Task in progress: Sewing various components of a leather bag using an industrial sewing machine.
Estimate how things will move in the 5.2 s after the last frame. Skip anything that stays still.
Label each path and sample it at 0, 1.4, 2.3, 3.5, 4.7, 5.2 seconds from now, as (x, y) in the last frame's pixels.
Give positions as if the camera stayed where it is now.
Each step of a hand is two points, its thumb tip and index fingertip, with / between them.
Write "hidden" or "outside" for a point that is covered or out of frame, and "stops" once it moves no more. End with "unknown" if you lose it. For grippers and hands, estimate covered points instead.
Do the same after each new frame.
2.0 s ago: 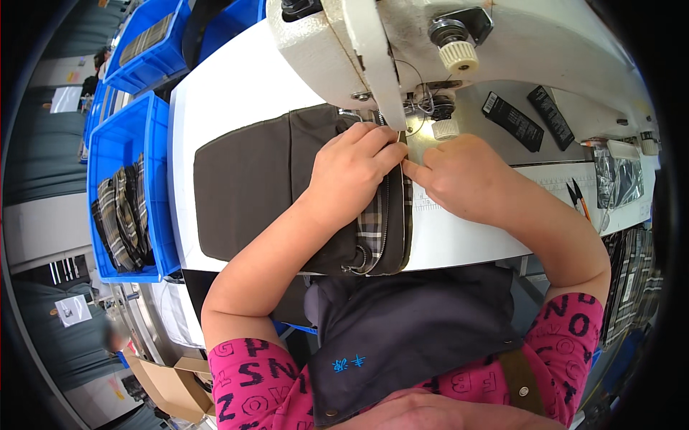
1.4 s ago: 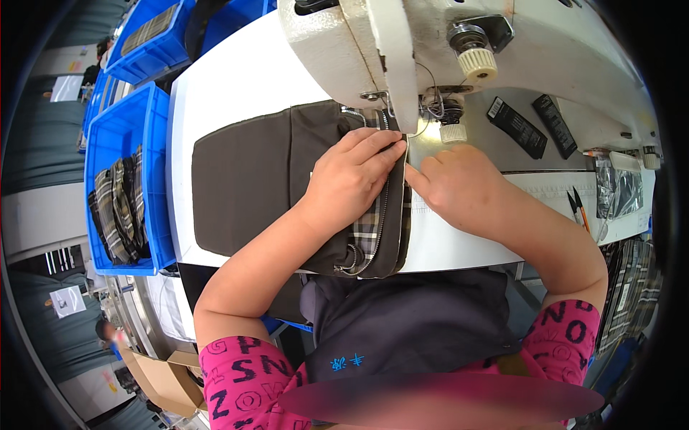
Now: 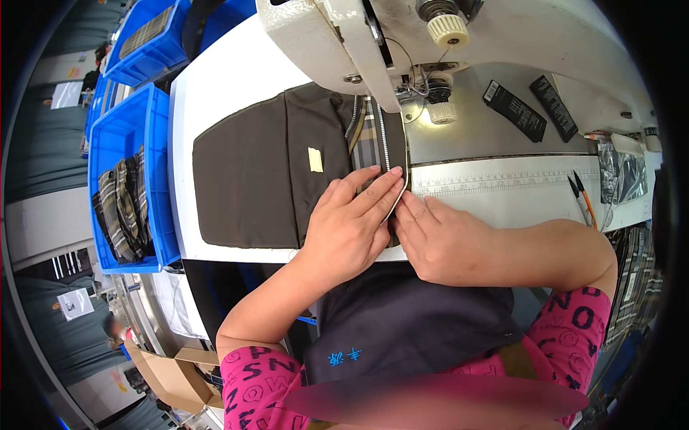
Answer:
dark brown zippered bag panel: (293, 172) (288, 149) (284, 122) (284, 121) (304, 197) (314, 187)
left hand: (378, 220)/(398, 182) (384, 188)/(403, 156) (384, 152)/(399, 133) (379, 153)/(390, 140) (395, 141)/(397, 117) (373, 148)/(386, 126)
right hand: (423, 243)/(408, 214) (418, 224)/(411, 191) (416, 184)/(407, 154) (412, 175)/(406, 150) (429, 142)/(410, 119) (431, 140)/(428, 135)

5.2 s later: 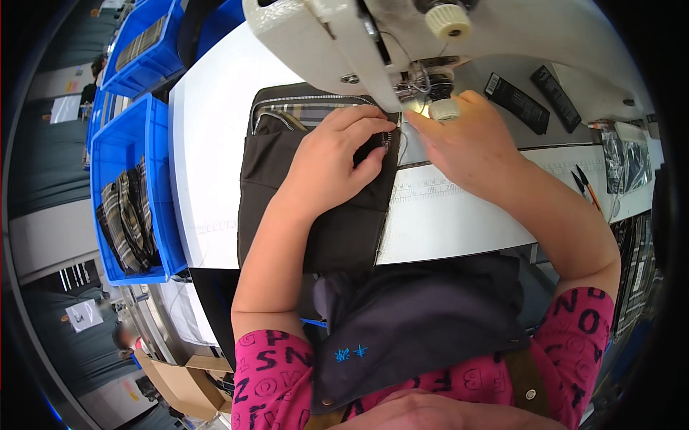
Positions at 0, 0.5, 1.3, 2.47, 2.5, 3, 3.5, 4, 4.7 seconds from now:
dark brown zippered bag panel: (318, 191) (322, 198) (335, 201) (344, 200) (343, 200) (350, 190) (348, 195) (347, 195) (342, 192)
left hand: (376, 148)/(388, 125) (365, 137)/(378, 130) (373, 135)/(381, 126) (383, 144)/(397, 119) (383, 144)/(398, 119) (385, 127)/(392, 104) (380, 155)/(396, 129) (382, 146)/(386, 141) (385, 142)/(388, 134)
right hand: (434, 137)/(431, 133) (429, 140)/(415, 126) (426, 175)/(417, 171) (432, 151)/(419, 134) (432, 152)/(417, 134) (436, 143)/(415, 118) (444, 120)/(444, 115) (429, 148)/(418, 139) (420, 163)/(410, 132)

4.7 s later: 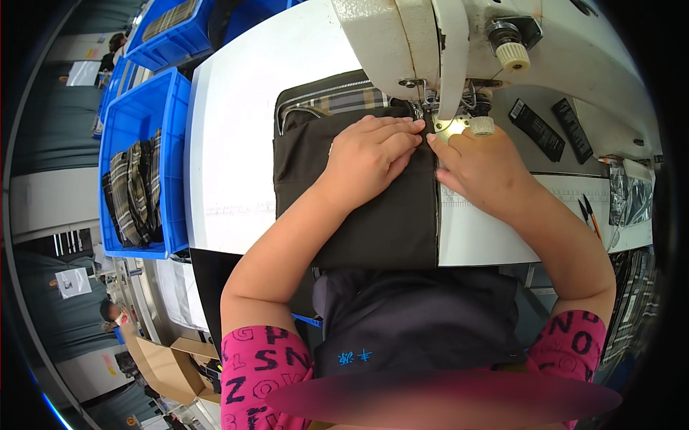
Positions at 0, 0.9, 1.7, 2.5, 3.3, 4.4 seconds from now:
dark brown zippered bag panel: (361, 191) (364, 187) (365, 187) (364, 171) (360, 172) (354, 162)
left hand: (408, 149)/(413, 142) (403, 148)/(414, 138) (406, 158)/(424, 144) (399, 123)/(413, 110) (401, 162)/(420, 144) (407, 180)/(427, 158)
right hand: (438, 173)/(433, 143) (446, 177)/(433, 161) (446, 184)/(436, 168) (448, 163)/(430, 125) (449, 193)/(440, 161) (444, 190)/(442, 184)

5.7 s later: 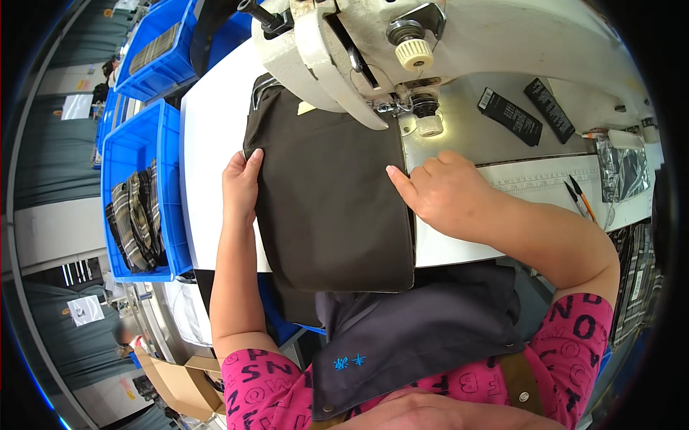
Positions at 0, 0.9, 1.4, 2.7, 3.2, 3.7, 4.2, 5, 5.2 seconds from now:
dark brown zippered bag panel: (334, 183) (334, 179) (334, 172) (330, 169) (331, 174) (332, 170) (332, 165) (323, 133) (319, 120)
left hand: (259, 150)/(263, 150) (264, 154)/(251, 156) (387, 192)/(400, 160) (402, 225)/(407, 184) (382, 231)/(394, 213) (399, 219)/(411, 216) (400, 217)/(408, 196) (398, 198)/(407, 164) (396, 184)/(404, 149)
right hand: (426, 192)/(395, 170) (427, 196)/(402, 171) (425, 193)/(411, 172) (434, 228)/(419, 211) (428, 254)/(420, 240) (414, 263)/(416, 250) (416, 266)/(420, 252) (420, 250)/(419, 224) (419, 237)/(417, 209)

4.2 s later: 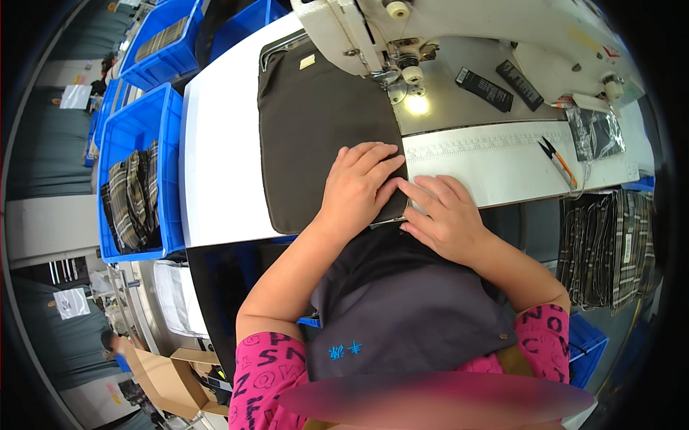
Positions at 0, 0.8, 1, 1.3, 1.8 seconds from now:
dark brown zippered bag panel: (329, 131) (322, 106) (319, 95) (316, 86) (311, 73)
left hand: (391, 180)/(398, 158) (388, 163)/(395, 132) (386, 151)/(393, 120) (383, 131)/(388, 102) (379, 106)/(364, 90)
right hand: (408, 226)/(411, 209) (410, 210)/(409, 183) (409, 198)/(406, 169) (406, 179)/(402, 151) (403, 148)/(397, 122)

